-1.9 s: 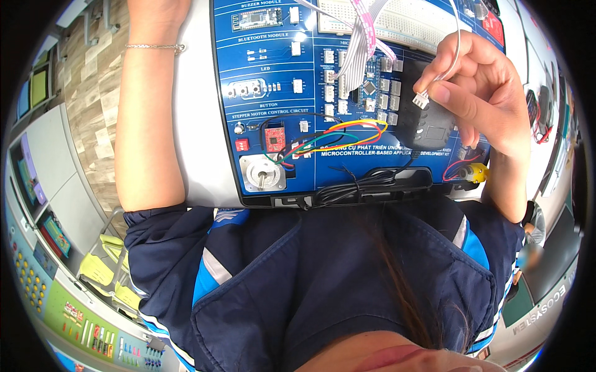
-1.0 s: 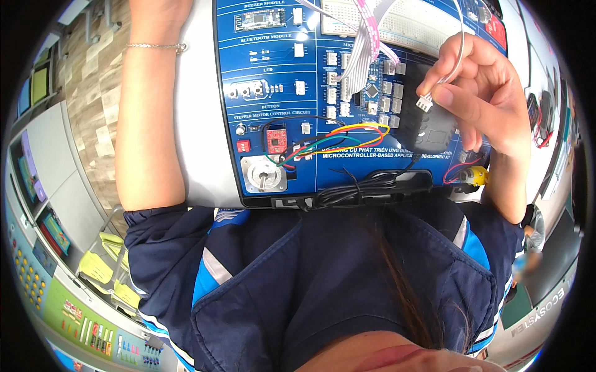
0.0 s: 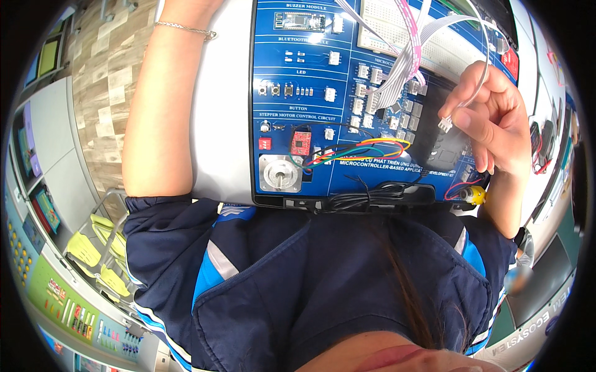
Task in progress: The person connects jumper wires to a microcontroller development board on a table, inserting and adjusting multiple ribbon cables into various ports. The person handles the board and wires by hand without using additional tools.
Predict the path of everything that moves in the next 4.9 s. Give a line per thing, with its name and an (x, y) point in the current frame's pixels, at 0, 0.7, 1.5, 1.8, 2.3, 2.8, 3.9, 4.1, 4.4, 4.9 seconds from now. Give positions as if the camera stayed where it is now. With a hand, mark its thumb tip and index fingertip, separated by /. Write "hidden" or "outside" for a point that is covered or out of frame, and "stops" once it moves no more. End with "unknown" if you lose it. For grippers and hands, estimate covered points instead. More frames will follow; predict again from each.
thin white jumper cable: (486, 46) (488, 35) (498, 40) (492, 42) (486, 44) (491, 53) (412, 65) (406, 61) (403, 64) (399, 65)
right hand: (460, 113)/(458, 93) (457, 113)/(459, 94) (453, 120)/(453, 95) (461, 119)/(462, 95) (460, 122)/(463, 99) (459, 125)/(462, 99) (408, 122)/(409, 109) (413, 123)/(411, 111) (408, 127)/(415, 115) (404, 128)/(406, 114)

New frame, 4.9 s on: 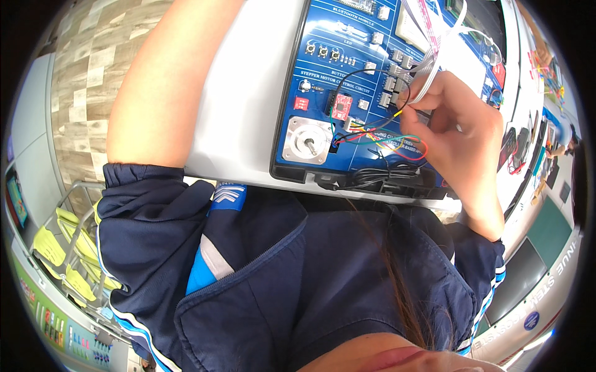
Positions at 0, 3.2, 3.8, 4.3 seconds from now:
thin white jumper cable: (449, 39) outside stops
right hand: (410, 113)/(416, 98) (491, 132)/(508, 127) (489, 73)/(488, 72) (483, 66)/(477, 61)

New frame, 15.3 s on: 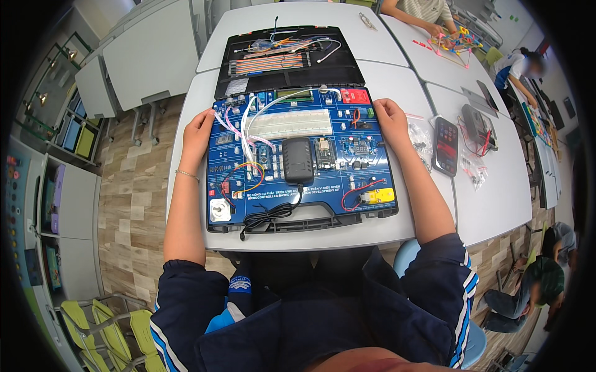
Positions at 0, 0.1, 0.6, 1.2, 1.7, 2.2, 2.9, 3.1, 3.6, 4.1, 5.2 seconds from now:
left hand: (212, 112)/(214, 110) (211, 113)/(214, 110) (218, 116)/(219, 110) (217, 115)/(218, 110) (216, 115)/(217, 110) (216, 115)/(217, 110) (215, 114)/(217, 109) (213, 113)/(216, 108) (230, 114)/(228, 107) (232, 108)/(235, 108) (246, 111)/(247, 103)

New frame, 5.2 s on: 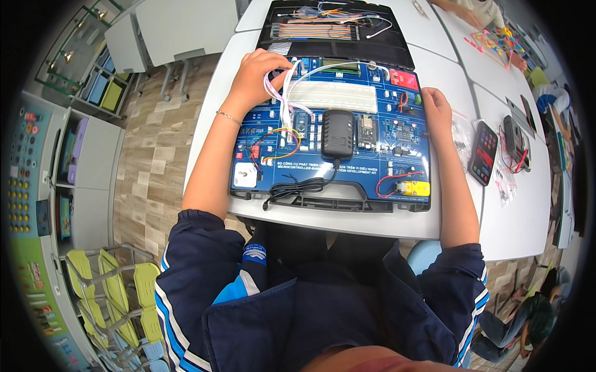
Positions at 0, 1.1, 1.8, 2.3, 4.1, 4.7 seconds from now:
thin white jumper cable: (286, 86) (287, 84) (283, 83) (282, 84) (266, 84) (268, 80)
pink and white ribbon cable: (277, 96) (277, 91) (280, 90) (277, 90) (285, 87) (287, 86)
pale lilac-white ribbon cable: (269, 91) (272, 87) (278, 86) (276, 86) (262, 76) (262, 73)
left hand: (287, 75)/(289, 66) (297, 66)/(298, 59) (303, 69)/(302, 68) (305, 69)/(304, 68) (268, 62)/(282, 87) (269, 58)/(284, 83)
right hand: (423, 90)/(418, 91) (423, 89)/(419, 91) (422, 89)/(418, 91) (423, 90)/(420, 92) (323, 116)/(327, 113) (323, 110)/(327, 109)

